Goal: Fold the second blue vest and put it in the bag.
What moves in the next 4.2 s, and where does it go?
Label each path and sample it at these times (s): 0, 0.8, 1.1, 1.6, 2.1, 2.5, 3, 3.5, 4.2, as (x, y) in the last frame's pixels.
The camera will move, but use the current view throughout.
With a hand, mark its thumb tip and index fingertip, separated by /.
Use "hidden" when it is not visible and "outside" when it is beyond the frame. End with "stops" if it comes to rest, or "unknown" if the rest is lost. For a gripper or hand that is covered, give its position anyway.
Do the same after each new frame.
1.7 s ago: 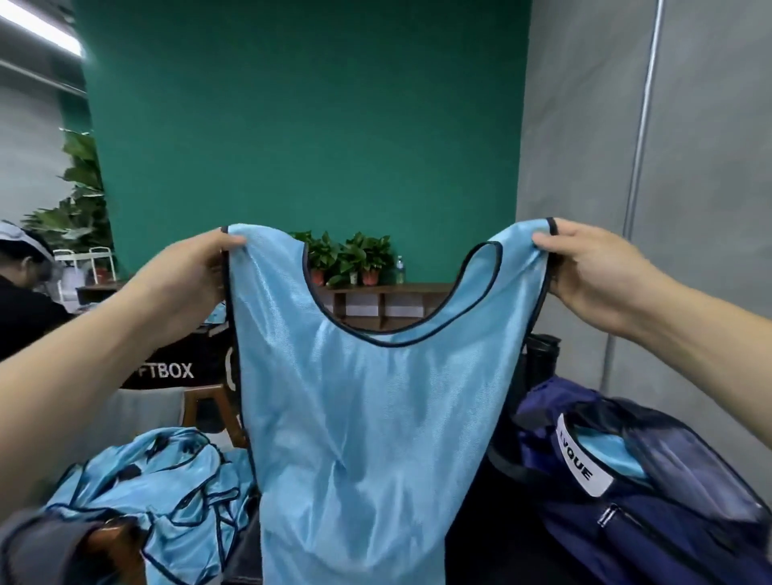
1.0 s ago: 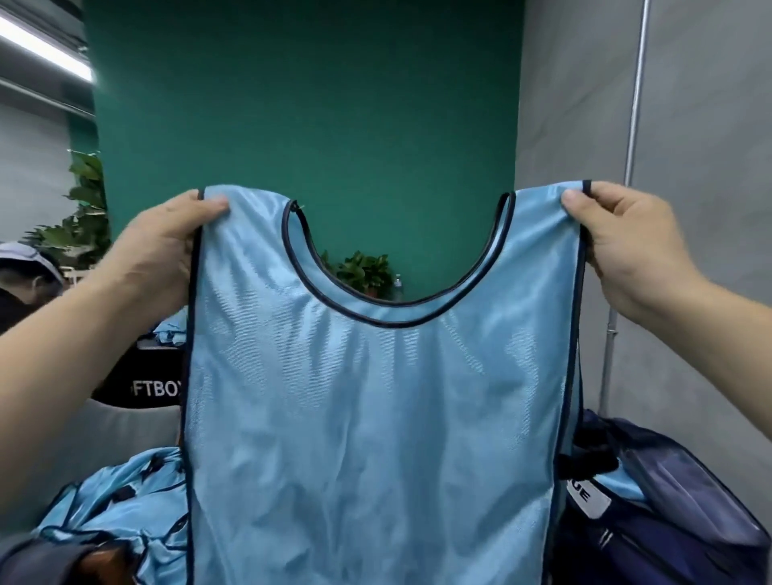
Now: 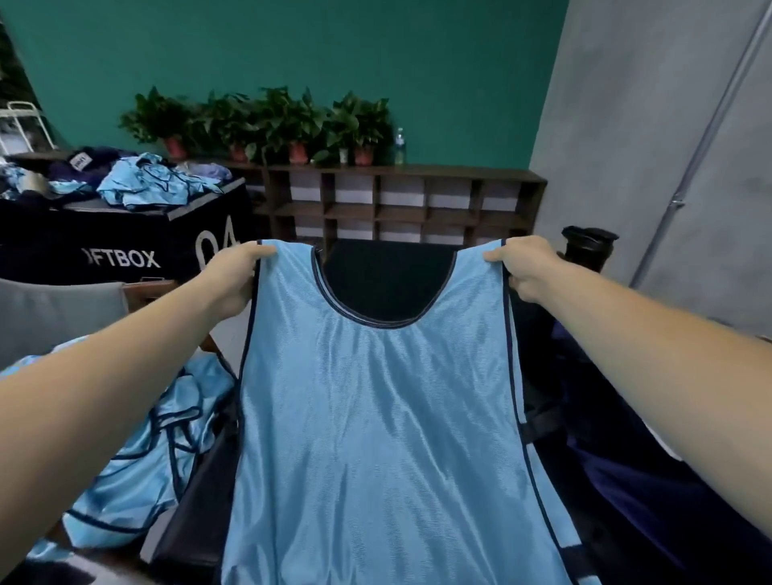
light blue vest with black trim: (388, 446) (386, 437) (393, 423) (398, 408) (397, 407) (400, 421) (400, 421) (401, 419) (407, 427)
left hand: (278, 252)/(284, 253) (305, 302)/(306, 306) (313, 294)/(311, 293) (322, 295)/(321, 282) (325, 304)/(320, 289) (379, 373)/(380, 363) (481, 567)/(481, 545) (518, 575)/(505, 559) (530, 580)/(532, 583)
right hand: (480, 260)/(489, 254) (460, 315)/(462, 309) (476, 301)/(474, 300) (466, 302)/(483, 279) (464, 303)/(477, 280) (464, 357)/(463, 343) (537, 490)/(536, 478) (586, 548)/(595, 546) (563, 525)/(569, 510)

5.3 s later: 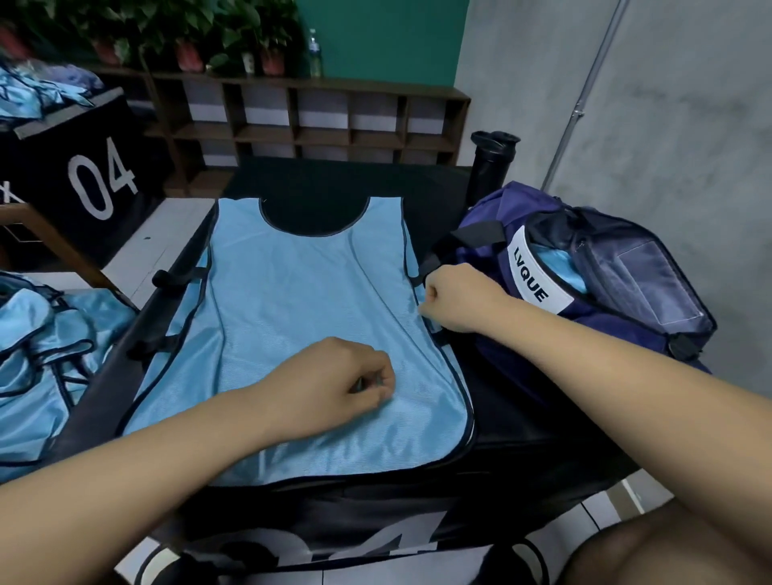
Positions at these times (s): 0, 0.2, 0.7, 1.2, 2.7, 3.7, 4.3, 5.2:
light blue vest with black trim: (311, 320) (313, 313) (328, 323) (320, 329) (305, 335) (334, 332) (328, 323) (326, 326)
left hand: (387, 394)/(386, 393) (359, 377)/(358, 377) (315, 355)/(313, 354) (265, 315)/(265, 319) (150, 366)/(108, 371) (205, 268)/(220, 260) (215, 223)/(217, 218) (235, 196)/(230, 197)
right hand: (427, 307)/(438, 309) (415, 308)/(432, 305) (425, 283)/(434, 284) (423, 258)/(426, 255) (297, 298)/(303, 280) (381, 209)/(377, 199) (387, 214)/(390, 202) (392, 211)/(391, 208)

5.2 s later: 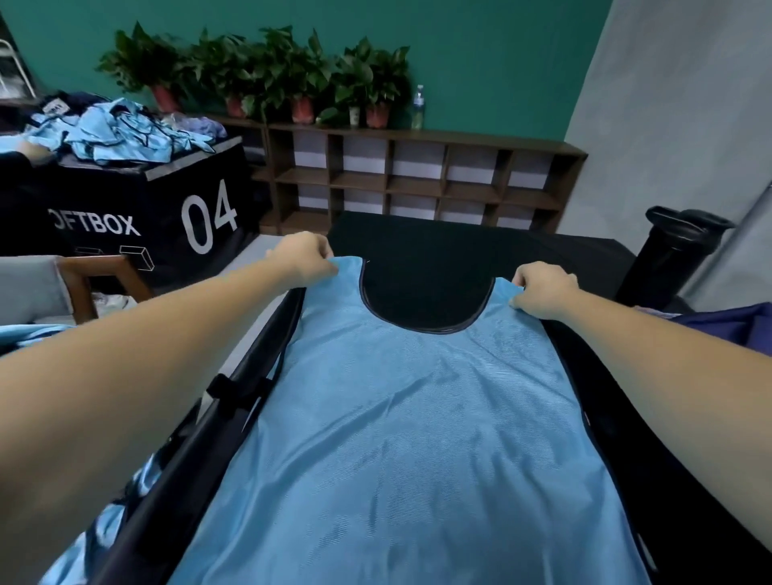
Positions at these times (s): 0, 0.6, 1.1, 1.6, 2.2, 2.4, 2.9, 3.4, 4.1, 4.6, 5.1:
light blue vest with black trim: (416, 440) (419, 486) outside outside outside outside outside outside (440, 505) (484, 494) (536, 539)
left hand: (332, 268)/(326, 269) (311, 277)/(295, 283) (196, 530)/(184, 518) outside outside outside (207, 562)/(152, 578) (284, 404)/(256, 406) (393, 341)/(384, 336) (460, 340)/(455, 330) (465, 542)/(475, 529)
right hand: (520, 299)/(519, 295) (558, 313)/(572, 314) outside outside outside outside outside outside outside outside outside

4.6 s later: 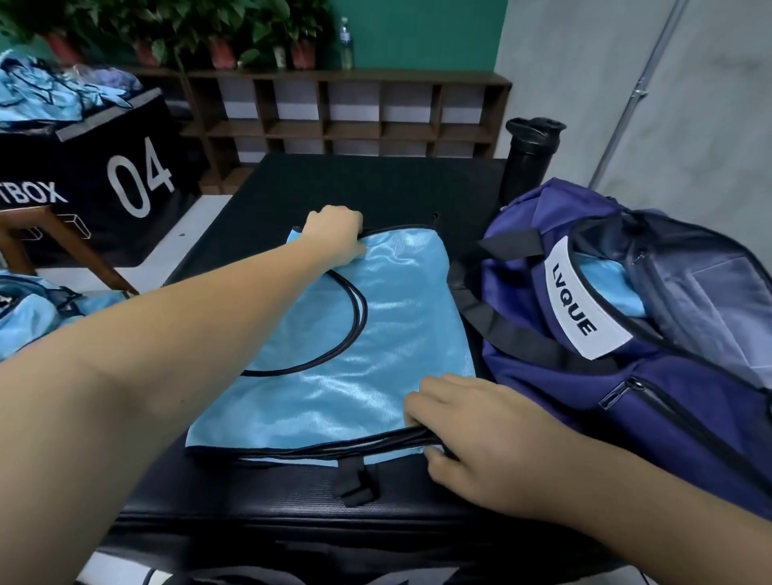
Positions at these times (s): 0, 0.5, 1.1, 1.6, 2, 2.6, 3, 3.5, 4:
light blue vest with black trim: (356, 338) (352, 329) (335, 346) (338, 344) (336, 398) (348, 340) (347, 340) (349, 346) (330, 393)
left hand: (354, 244)/(351, 238) (316, 345)/(321, 336) (225, 479)/(232, 443) (236, 450)/(231, 434) (223, 377)/(221, 378) (276, 280)/(272, 285) (282, 286)/(276, 260) (287, 290)/(295, 288) (267, 325)/(276, 319)
right hand: (427, 447)/(425, 432) (449, 479)/(423, 430) (447, 468)/(440, 439) (447, 441)/(458, 425) (457, 402)/(433, 383) (439, 276)/(445, 246) (417, 293)/(403, 249) (409, 294)/(409, 286) (401, 350)/(383, 331)

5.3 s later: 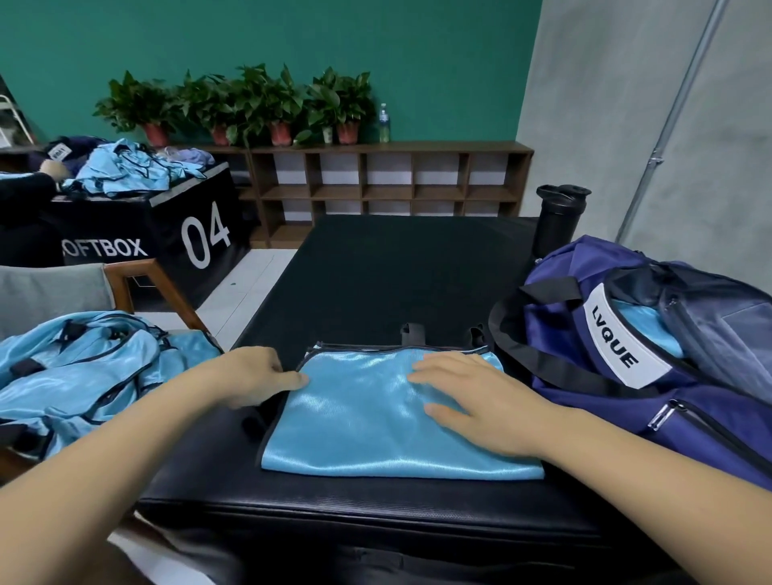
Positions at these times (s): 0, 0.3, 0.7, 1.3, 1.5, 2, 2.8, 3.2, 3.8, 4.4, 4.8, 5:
light blue vest with black trim: (396, 410) (396, 413) (378, 406) (388, 408) (400, 414) (405, 429) (406, 408) (403, 401) (416, 418) (418, 411) (421, 417) (420, 420)
left hand: (305, 373)/(265, 384) (312, 383)/(281, 392) (291, 360)/(277, 369) (362, 338)/(349, 331) (400, 358)/(392, 338) (443, 396)/(438, 372) (368, 479)/(371, 466) (373, 457)/(374, 453) (380, 393)/(376, 387) (381, 365)/(366, 380) (382, 365)/(357, 377) (381, 365)/(350, 375)
right hand: (429, 404)/(409, 374) (429, 405)/(411, 389) (442, 394)/(425, 382) (449, 408)/(442, 403) (447, 409)/(439, 401) (459, 405)/(454, 406) (437, 477)/(440, 461) (419, 483)/(408, 435) (438, 378)/(432, 385) (441, 368)/(443, 363) (400, 398)/(415, 382) (398, 417)/(415, 395)

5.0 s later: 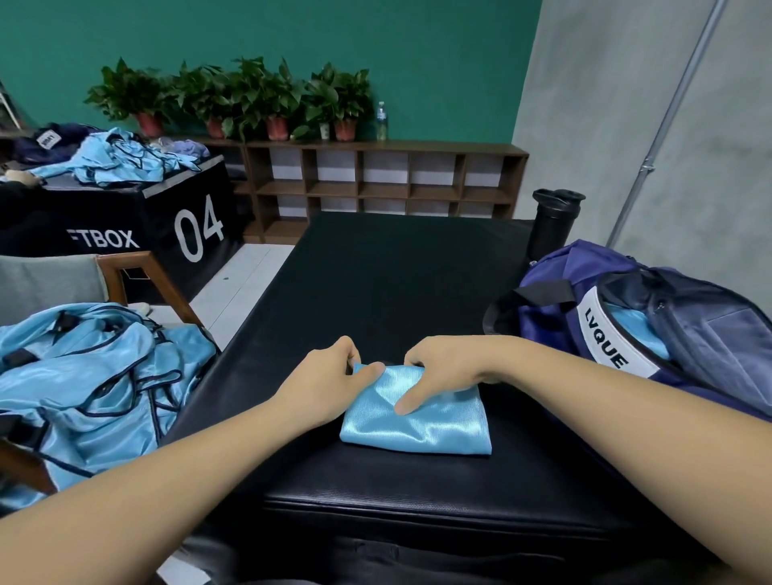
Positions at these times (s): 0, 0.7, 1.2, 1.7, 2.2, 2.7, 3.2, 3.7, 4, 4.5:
light blue vest with black trim: (419, 416) (471, 370) (695, 287) (712, 318) (715, 340) (666, 377) (680, 374) (654, 355) (663, 356) (663, 356)
purple duffel bag: (645, 344) (645, 344) (645, 344) (645, 344) outside (752, 396) (692, 403) (716, 402) (706, 384) (706, 384)
left hand: (380, 362)/(350, 371) (378, 334)/(356, 364) (457, 325)/(439, 329) (632, 314)/(643, 310) (675, 346)/(629, 358) (653, 343)/(638, 344) (676, 383)/(681, 357) (673, 383)/(673, 361) (678, 319)/(674, 317) (406, 318)/(411, 319)
right hand: (397, 412)/(414, 391) (453, 364)/(475, 343) (672, 282)/(680, 261) (699, 307)/(696, 288) (708, 328)/(703, 316) (622, 359)/(623, 351) (718, 329)/(729, 326) (699, 331)/(709, 334) (716, 290)/(726, 275) (477, 312)/(473, 301)

